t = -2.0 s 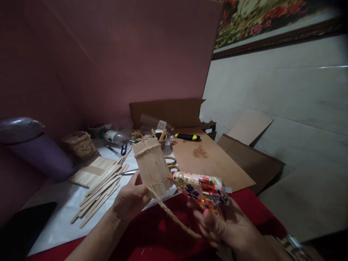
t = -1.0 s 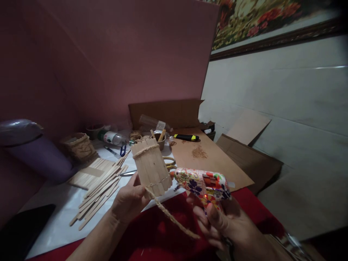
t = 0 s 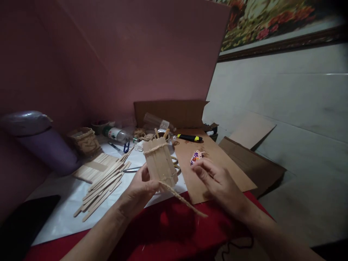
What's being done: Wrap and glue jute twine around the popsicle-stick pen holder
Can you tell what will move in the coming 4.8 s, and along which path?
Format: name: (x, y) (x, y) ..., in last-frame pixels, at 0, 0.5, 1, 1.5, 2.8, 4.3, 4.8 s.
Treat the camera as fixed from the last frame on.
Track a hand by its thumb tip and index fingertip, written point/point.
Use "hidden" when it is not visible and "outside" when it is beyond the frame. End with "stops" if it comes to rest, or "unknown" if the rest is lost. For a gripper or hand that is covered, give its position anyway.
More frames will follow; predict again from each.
braided jute twine: (181, 198) (173, 186) (173, 185) (172, 184) (172, 187) (165, 188) (165, 189)
left hand: (161, 183)/(166, 159) (166, 187)/(167, 161) (167, 188)/(170, 164) (165, 188)/(170, 166) (157, 192)/(170, 170) (166, 186)/(165, 168) (165, 185)/(163, 167)
right hand: (194, 168)/(194, 175) (178, 186)/(181, 199) (180, 182)/(183, 196) (182, 180)/(187, 196) (185, 188)/(187, 198) (169, 201)/(165, 192) (170, 201)/(166, 195)

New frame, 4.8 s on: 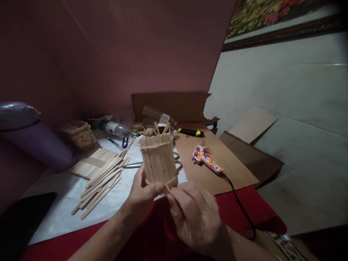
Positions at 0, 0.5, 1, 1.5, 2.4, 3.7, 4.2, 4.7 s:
popsicle-stick pen holder: (159, 159) (157, 159) (161, 159) (162, 159) (161, 160) (160, 159) (140, 146) (136, 145)
gold-handled scissors: (135, 165) (135, 165) (135, 165) (135, 165) (135, 165) (135, 165) (135, 165) (156, 171)
braided jute twine: (167, 187) (167, 185) (170, 181) (169, 183) (169, 183) (167, 183) (162, 171) (156, 164)
left hand: (168, 183)/(164, 163) (167, 181)/(162, 163) (168, 179)/(164, 157) (169, 179)/(165, 155) (169, 180)/(165, 159) (169, 179)/(164, 157) (147, 162)/(146, 144) (143, 160)/(141, 138)
right hand: (173, 199)/(169, 193) (174, 193)/(169, 189) (177, 187)/(174, 183) (177, 195)/(170, 186) (174, 196)/(171, 185) (175, 194)/(170, 184) (183, 159)/(176, 158) unknown

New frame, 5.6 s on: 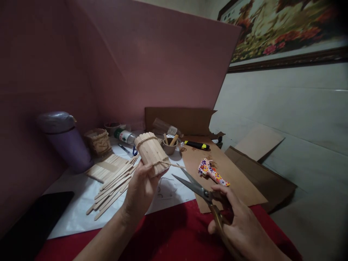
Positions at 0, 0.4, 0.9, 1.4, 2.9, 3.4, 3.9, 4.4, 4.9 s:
popsicle-stick pen holder: (152, 154) (158, 155) (162, 157) (164, 159) (164, 158) (161, 159) (161, 159) (166, 160) (168, 162)
gold-handled scissors: (207, 195) (197, 190) (195, 188) (194, 191) (191, 190) (202, 178) (179, 179) (191, 186) (191, 186)
braided jute twine: (171, 165) (175, 170) (180, 173) (180, 174) (178, 166) (169, 169) (170, 171) (175, 175) (175, 177)
left hand: (151, 162)/(156, 149) (161, 168)/(161, 150) (166, 171)/(165, 152) (168, 171)/(167, 155) (171, 171)/(166, 159) (162, 167)/(162, 154) (164, 169)/(164, 157) (174, 173)/(170, 161) (176, 174)/(173, 160)
right hand: (216, 221)/(212, 190) (194, 208)/(207, 183) (192, 205)/(203, 182) (191, 207)/(200, 190) (181, 209)/(195, 190) (193, 189)/(200, 182) (182, 182)/(180, 181) (181, 181)/(175, 174) (180, 176)/(180, 180)

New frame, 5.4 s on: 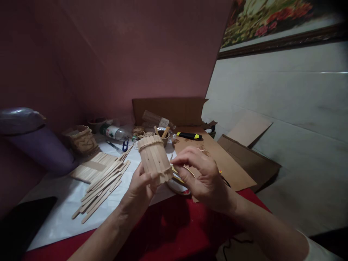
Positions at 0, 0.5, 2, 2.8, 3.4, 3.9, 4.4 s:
braided jute twine: (165, 172) (164, 175) (165, 178) (167, 176) (168, 177) (168, 179) (169, 175)
left hand: (162, 170)/(161, 156) (164, 172)/(161, 158) (165, 174)/(160, 158) (167, 174)/(165, 160) (168, 176)/(166, 160) (169, 175)/(165, 157) (165, 172)/(163, 158)
right hand: (177, 168)/(171, 168) (171, 177)/(164, 176) (170, 178)/(171, 181) (168, 175)/(174, 176) (174, 180)/(171, 180) (174, 179)/(174, 182) (179, 174)/(176, 175)

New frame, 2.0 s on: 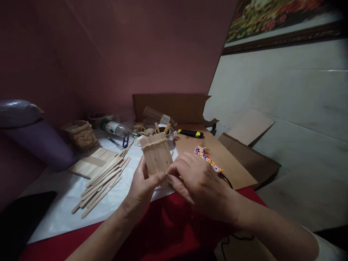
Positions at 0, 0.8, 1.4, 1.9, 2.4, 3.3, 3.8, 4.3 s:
right hand: (171, 175)/(172, 178) (169, 172)/(175, 173) (175, 177)/(172, 177) (175, 177)/(175, 180) (181, 171)/(178, 173) (177, 190)/(169, 176) (177, 181)/(171, 177) (176, 184)/(172, 181)

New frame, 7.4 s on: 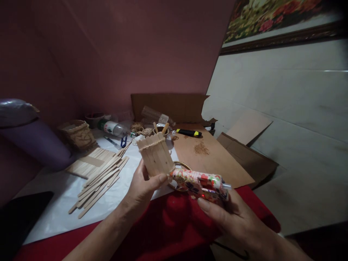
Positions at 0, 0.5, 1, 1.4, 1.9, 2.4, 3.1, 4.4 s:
floral hot glue gun: (200, 186) (205, 190) (247, 172) (204, 154) stops
right hand: (199, 200)/(186, 177) (200, 202)/(191, 187) (223, 184)/(213, 169) (205, 156)/(205, 152) (182, 180)/(179, 178) (173, 178)/(171, 180) (174, 178)/(171, 180) (174, 185)/(171, 176)

